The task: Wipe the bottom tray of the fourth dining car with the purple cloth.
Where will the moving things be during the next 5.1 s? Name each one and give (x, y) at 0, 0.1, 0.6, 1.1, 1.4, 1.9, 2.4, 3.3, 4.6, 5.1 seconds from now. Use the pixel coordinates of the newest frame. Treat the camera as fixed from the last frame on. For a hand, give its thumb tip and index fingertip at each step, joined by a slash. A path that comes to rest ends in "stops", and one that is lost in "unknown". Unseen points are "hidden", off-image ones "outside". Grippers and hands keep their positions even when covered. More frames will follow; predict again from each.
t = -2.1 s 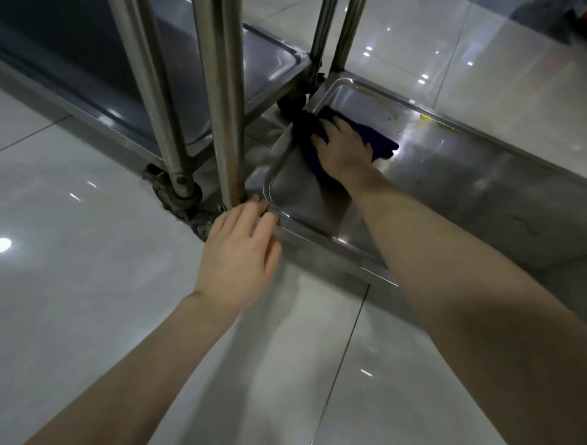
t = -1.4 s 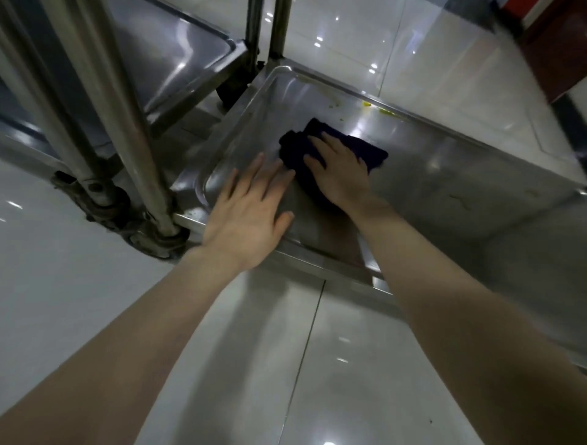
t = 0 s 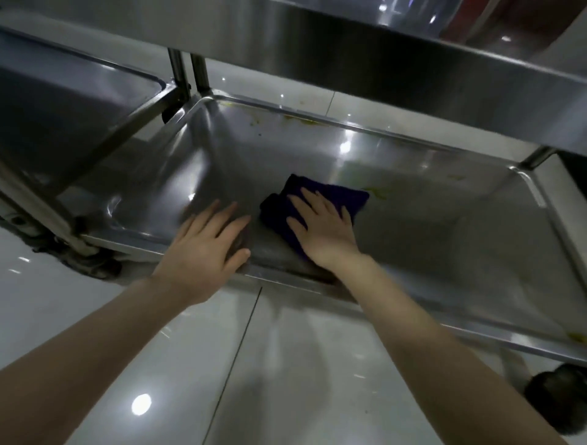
purple cloth: (310, 207) (330, 254) (370, 199) (409, 196) (437, 283) (449, 208) (487, 223) (551, 267) (535, 261) (516, 238)
left hand: (247, 248)/(244, 216) (269, 235)/(265, 208) (307, 239)/(307, 216) (320, 248)/(317, 224) (327, 232)/(313, 230) (378, 255)/(373, 229) (404, 275)/(396, 247) (468, 292)/(453, 261) (458, 305)/(455, 268) (378, 264)/(364, 236)
right hand: (291, 216)/(292, 195) (309, 265)/(305, 240) (348, 201)/(350, 183) (385, 188)/(391, 174) (415, 291)/(410, 264) (426, 205)/(430, 189) (464, 214)/(469, 199) (529, 264)/(528, 243) (507, 254)/(510, 236) (486, 221)/(498, 212)

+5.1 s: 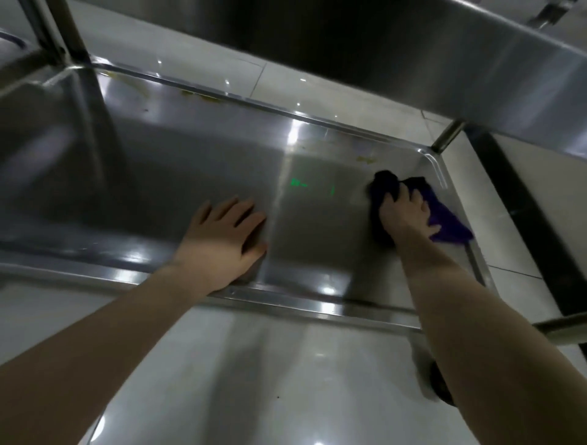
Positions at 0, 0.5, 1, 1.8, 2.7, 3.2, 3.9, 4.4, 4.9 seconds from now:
purple cloth: (415, 207) (420, 207) (267, 166) (281, 171) (283, 171) (79, 123) (4, 113) (115, 158) (166, 215)
left hand: (265, 240)/(261, 213) (248, 239)/(245, 221) (208, 239)/(215, 217) (73, 210)/(94, 188) outside/(1, 149) outside outside outside outside
right hand: (388, 193)/(400, 183) (402, 197)/(409, 186) (246, 167)/(250, 150) (261, 170)/(267, 154) (262, 162)/(277, 151) (52, 127)/(61, 110) outside (81, 163)/(96, 141) (147, 234)/(148, 204)

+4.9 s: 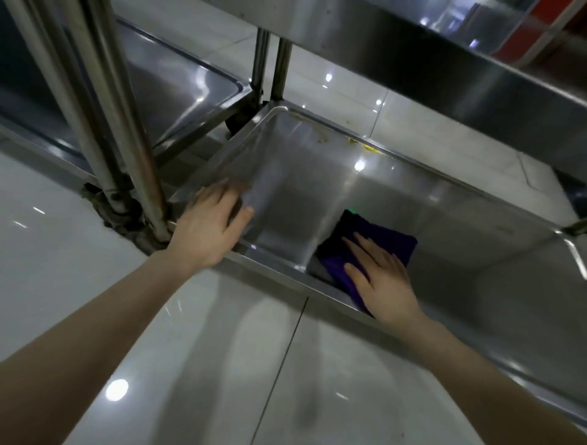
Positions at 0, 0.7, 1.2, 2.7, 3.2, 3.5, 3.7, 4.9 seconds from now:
purple cloth: (365, 253) (497, 356) (479, 347) outside hidden hidden hidden outside
left hand: (248, 206)/(243, 196) (374, 294)/(366, 267) (413, 308)/(403, 283) outside unknown
right hand: (349, 266)/(348, 240) (482, 369)/(466, 338) (465, 362)/(452, 335) outside unknown

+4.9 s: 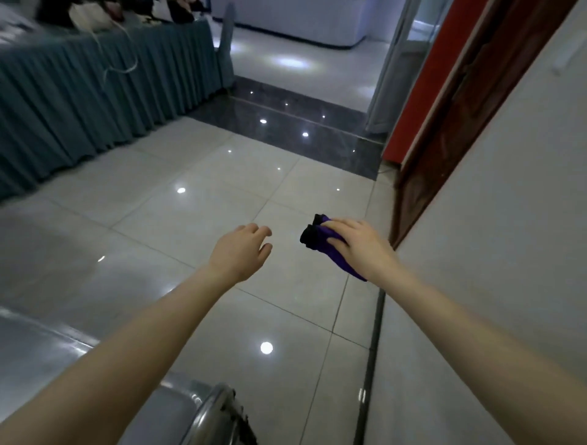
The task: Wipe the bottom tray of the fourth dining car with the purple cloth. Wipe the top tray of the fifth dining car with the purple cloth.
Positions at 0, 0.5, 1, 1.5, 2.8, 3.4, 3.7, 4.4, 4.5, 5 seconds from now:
purple cloth: (328, 243) (288, 167) (197, 141) (113, 183) (189, 357) (183, 412) outside outside outside outside
left hand: (270, 239)/(268, 229) (243, 173)/(239, 168) (156, 169)/(144, 167) (98, 241)/(77, 248) (218, 363)/(215, 380) (214, 403)/(215, 421) (214, 409)/(211, 428) (213, 419)/(210, 439) stops
right hand: (331, 237)/(323, 224) (288, 161)/(280, 157) (196, 135)/(183, 135) (109, 178)/(91, 186) (186, 357)/(187, 369) (194, 402)/(191, 413) outside outside outside outside

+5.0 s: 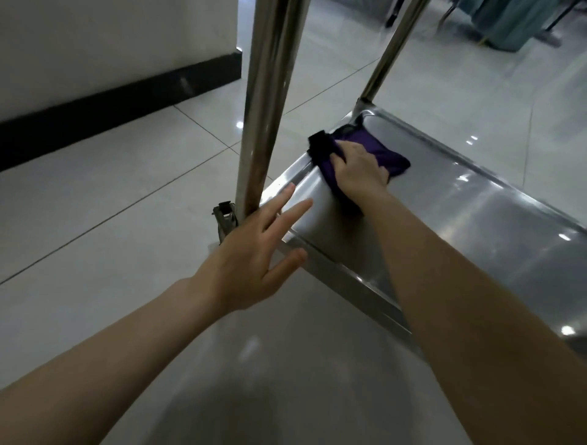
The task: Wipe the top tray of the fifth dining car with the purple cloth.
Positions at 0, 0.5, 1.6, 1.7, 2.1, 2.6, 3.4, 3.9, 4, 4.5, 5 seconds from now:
purple cloth: (356, 158) (449, 215) (496, 368) (517, 322) (549, 400) outside outside outside outside outside outside
left hand: (306, 248)/(307, 200) (317, 279)/(314, 237) (400, 278)/(404, 247) (403, 288)/(405, 260) (437, 315)/(403, 271) (522, 394)/(521, 353) outside outside outside outside outside
right hand: (334, 154)/(333, 141) (428, 207)/(428, 194) (476, 380)/(470, 340) (495, 326)/(491, 297) (524, 416)/(511, 373) (581, 364)/(576, 336) outside outside outside outside outside

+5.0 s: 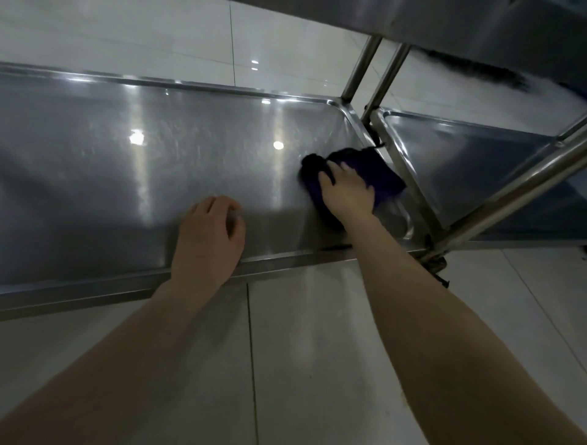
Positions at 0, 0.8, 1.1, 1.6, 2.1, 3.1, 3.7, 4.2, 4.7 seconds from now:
purple cloth: (350, 182) (230, 181) (367, 196) (247, 209) (179, 223) (223, 155) (21, 143) outside (57, 165)
left hand: (235, 219)/(235, 209) (150, 245)/(157, 224) (138, 241)/(143, 225) (121, 237)/(141, 216) (68, 248)/(94, 218) outside outside outside outside
right hand: (322, 174)/(328, 162) (204, 196)/(203, 173) (346, 197)/(352, 182) (228, 228)/(227, 200) (151, 247)/(155, 214) (207, 161)/(212, 146) outside outside (28, 176)/(37, 154)

